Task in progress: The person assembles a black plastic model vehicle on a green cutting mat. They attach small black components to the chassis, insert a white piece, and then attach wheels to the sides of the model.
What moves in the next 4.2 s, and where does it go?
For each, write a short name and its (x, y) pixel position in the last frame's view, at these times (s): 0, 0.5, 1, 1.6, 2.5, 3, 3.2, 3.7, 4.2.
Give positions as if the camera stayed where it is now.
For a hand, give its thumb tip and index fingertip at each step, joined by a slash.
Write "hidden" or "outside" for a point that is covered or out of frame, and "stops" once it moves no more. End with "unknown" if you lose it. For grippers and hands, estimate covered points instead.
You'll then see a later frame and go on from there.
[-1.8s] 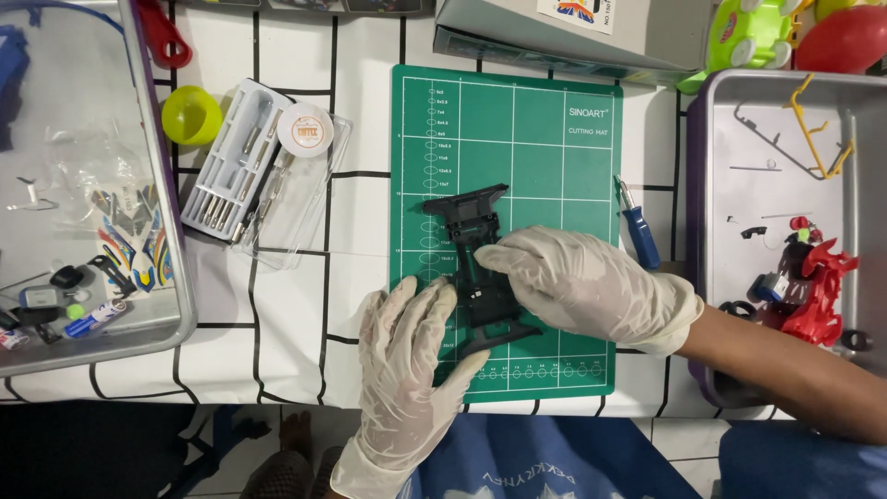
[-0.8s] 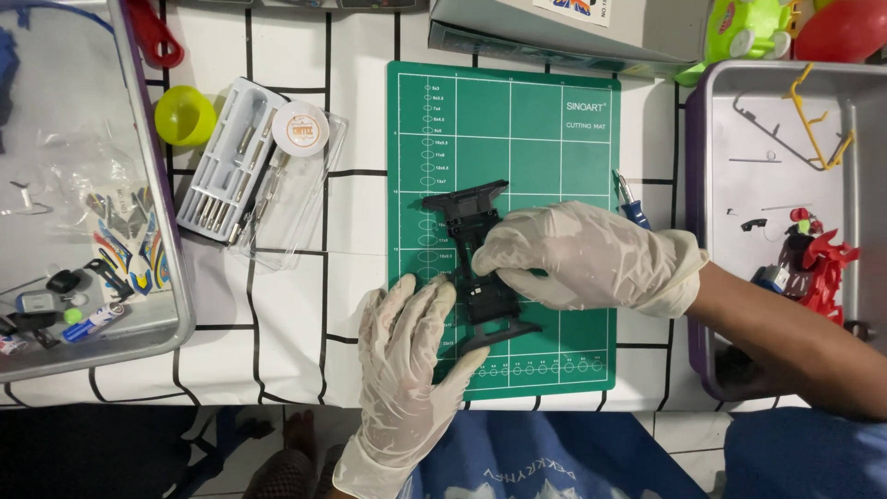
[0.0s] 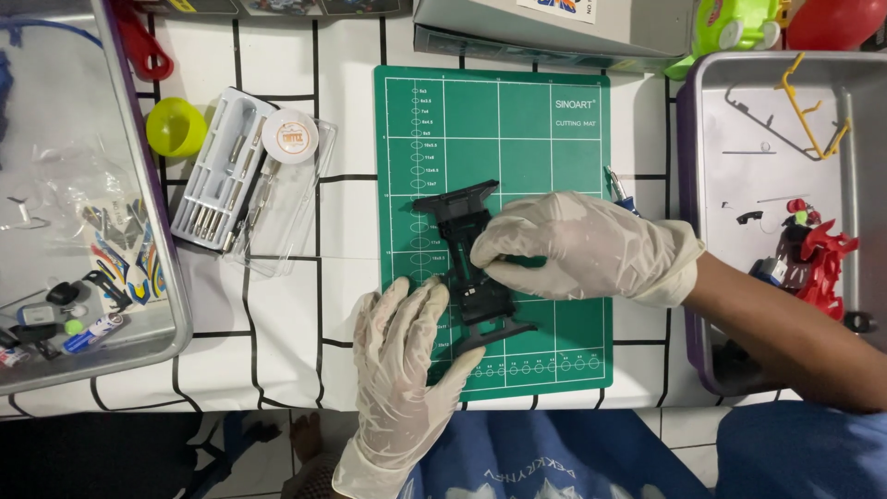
black plastic model car chassis: (473, 263) (480, 264) (496, 258) stops
small metal contact strip: (480, 268) (508, 297) (504, 297) (514, 314) (534, 345) (518, 336) (520, 337) (541, 346) (580, 294)
left hand: (482, 341)/(443, 290) (498, 341)/(451, 295) (505, 352)/(470, 326) (500, 299)/(507, 311) (526, 365)/(533, 346) (515, 337)/(513, 340) (515, 336)/(514, 335) (542, 352)/(537, 348) (508, 304)/(499, 274)
right hand: (484, 271)/(476, 265) (515, 315)/(512, 293) (518, 301)/(519, 291) (530, 333)/(514, 304) (557, 368)/(539, 350) (528, 356)/(533, 334) (528, 360)/(531, 338) (542, 358)/(550, 342) (577, 300)/(598, 267)

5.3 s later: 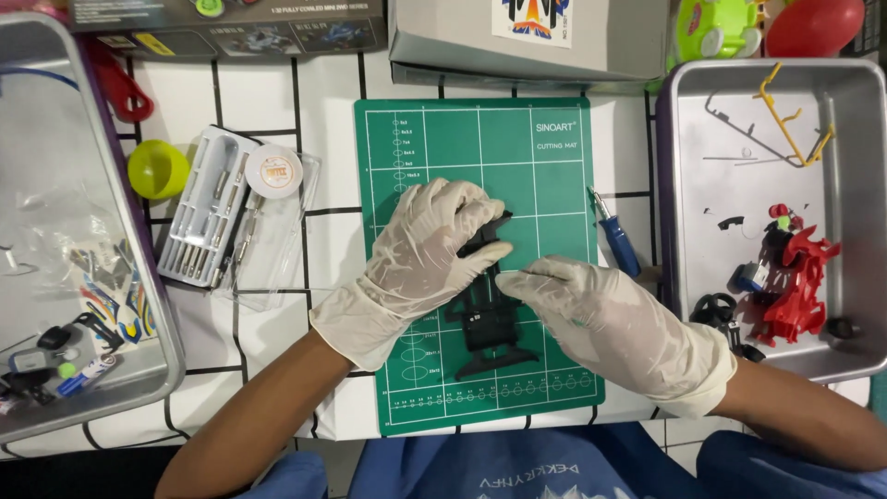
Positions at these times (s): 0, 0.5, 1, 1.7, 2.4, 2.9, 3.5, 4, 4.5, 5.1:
small metal contact strip: (496, 270) (497, 288) (488, 285) hidden hidden hidden hidden hidden hidden (504, 328)
left hand: (507, 243)/(495, 213) (504, 246)/(496, 208) (506, 242)/(494, 213) (505, 245)/(491, 226) (504, 245)/(491, 224) (499, 246)/(492, 227) (501, 247)/(492, 228) (501, 245)/(490, 228) (499, 247)/(491, 227) (503, 248)/(483, 233)
right hand: (529, 300)/(508, 290) (520, 306)/(512, 296) (506, 309)/(488, 303) (504, 317)/(494, 300) (517, 308)/(506, 306) (504, 310)/(502, 308) (502, 317)/(488, 311) (494, 304)/(493, 296) (501, 314)/(500, 303) (521, 341)/(524, 332)

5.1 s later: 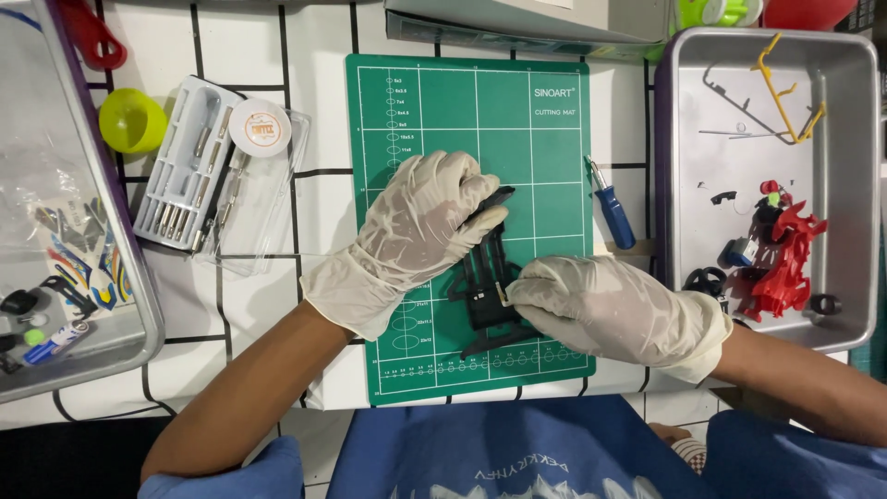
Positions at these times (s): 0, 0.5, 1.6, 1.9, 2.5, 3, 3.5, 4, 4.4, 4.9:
black plastic model car chassis: (485, 273) (489, 271) (491, 258) (496, 264) (515, 284) (520, 280) (519, 279) (517, 278) (513, 281) (526, 280)
small metal contact strip: (500, 292) (512, 292) (549, 262) (561, 253) (546, 256) (518, 273) (512, 271) (518, 268) (515, 268) (543, 268)
left hand: (501, 209)/(481, 194) (501, 215)/(492, 187) (492, 329)/(511, 214) (510, 305)/(470, 210) (542, 342)/(493, 269) (508, 252)/(480, 230) (497, 255)/(484, 257) (510, 267)/(464, 277) (509, 273)/(476, 265) (532, 281)/(513, 266)
right hand: (517, 305)/(520, 296) (534, 302)/(526, 297) (573, 269)/(556, 246) (566, 283)/(565, 268) (570, 291)/(555, 271) (546, 306)/(531, 289) (558, 305)/(537, 277) (533, 279)/(529, 271) (530, 285)/(522, 282) (543, 274)/(546, 266)

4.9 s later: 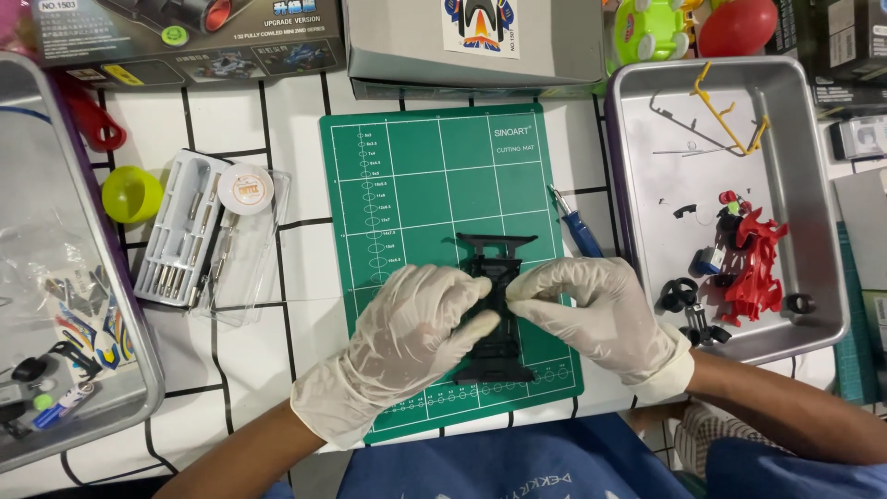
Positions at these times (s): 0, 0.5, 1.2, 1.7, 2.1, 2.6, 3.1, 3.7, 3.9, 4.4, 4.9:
left hand: (499, 311)/(481, 298) (492, 307)/(494, 277) (495, 314)/(502, 256) (482, 295)/(488, 251) (482, 302)/(486, 259) (491, 308)/(504, 269) (483, 309)/(494, 258) (494, 293)/(496, 256) (493, 288)/(491, 258) (488, 283)/(485, 252) (507, 291)/(523, 277)
right hand: (506, 304)/(508, 296) (503, 305)/(494, 285) (507, 305)/(499, 294) (513, 297)/(498, 288) (514, 292)/(501, 280) (504, 292)/(507, 276) (511, 302)/(506, 277) (508, 302)/(514, 295) (501, 316)/(505, 303) (514, 311)/(513, 304) (530, 294)/(533, 290)

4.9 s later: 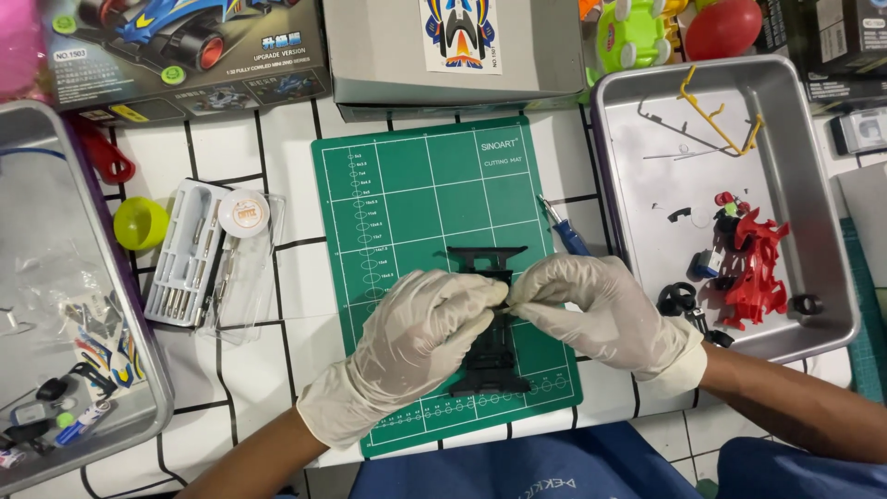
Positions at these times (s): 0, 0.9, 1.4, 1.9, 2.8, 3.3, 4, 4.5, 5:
small metal contact strip: (503, 309) (491, 304) (504, 301) (505, 305) (495, 293) (493, 293) stops
left hand: (490, 304)/(503, 290) (479, 300)/(490, 286) (491, 299)/(496, 292) (493, 314)/(493, 310) (488, 299)/(489, 280) (490, 303)/(485, 290) (488, 309)/(480, 288) (484, 295)/(478, 310) (483, 294)/(477, 305)
right hand: (515, 306)/(517, 302) (500, 306)/(501, 304) (497, 306)/(502, 297) (505, 288)/(512, 289) (504, 304)/(505, 301) (506, 290)/(495, 288) (504, 289)/(493, 283) (497, 290)/(485, 276) (497, 285)/(490, 261)

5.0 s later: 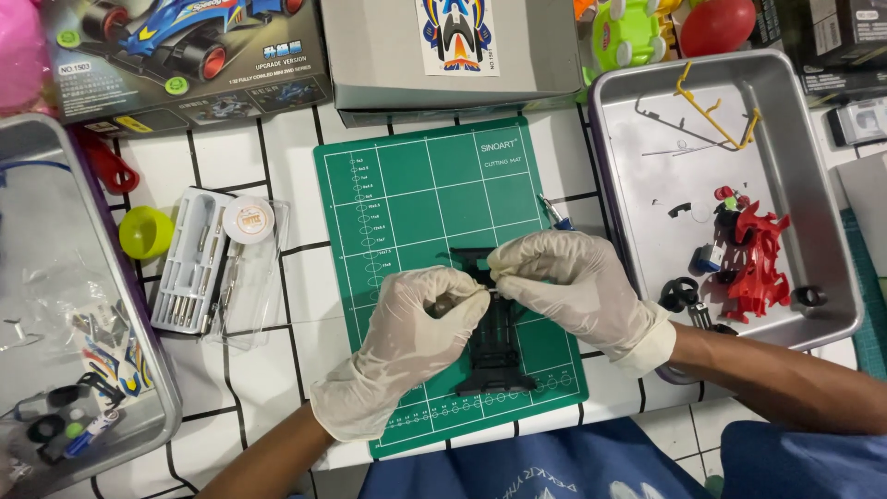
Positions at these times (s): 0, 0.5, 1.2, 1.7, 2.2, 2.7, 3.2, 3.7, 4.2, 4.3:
small metal contact strip: (492, 290) (498, 287) (494, 290) (494, 286) (501, 292) (499, 311) (499, 296) (501, 298) (485, 311) (483, 309)
left hand: (488, 294)/(482, 305) (480, 281)/(486, 275) (481, 284)/(483, 285) (488, 276)/(469, 271) (486, 278)/(486, 280) (481, 299)/(500, 270) (483, 285)/(479, 305) (487, 297)/(490, 286) (464, 273)/(472, 255) (467, 280)/(472, 256)
right hand: (501, 285)/(493, 261) (506, 279)/(503, 247) (506, 285)/(498, 254) (510, 282)/(502, 250) (514, 297)/(496, 275) (560, 321)/(532, 320) (509, 309)/(508, 284) (504, 306)/(504, 273) (502, 328)/(490, 316) (505, 324)/(491, 315)

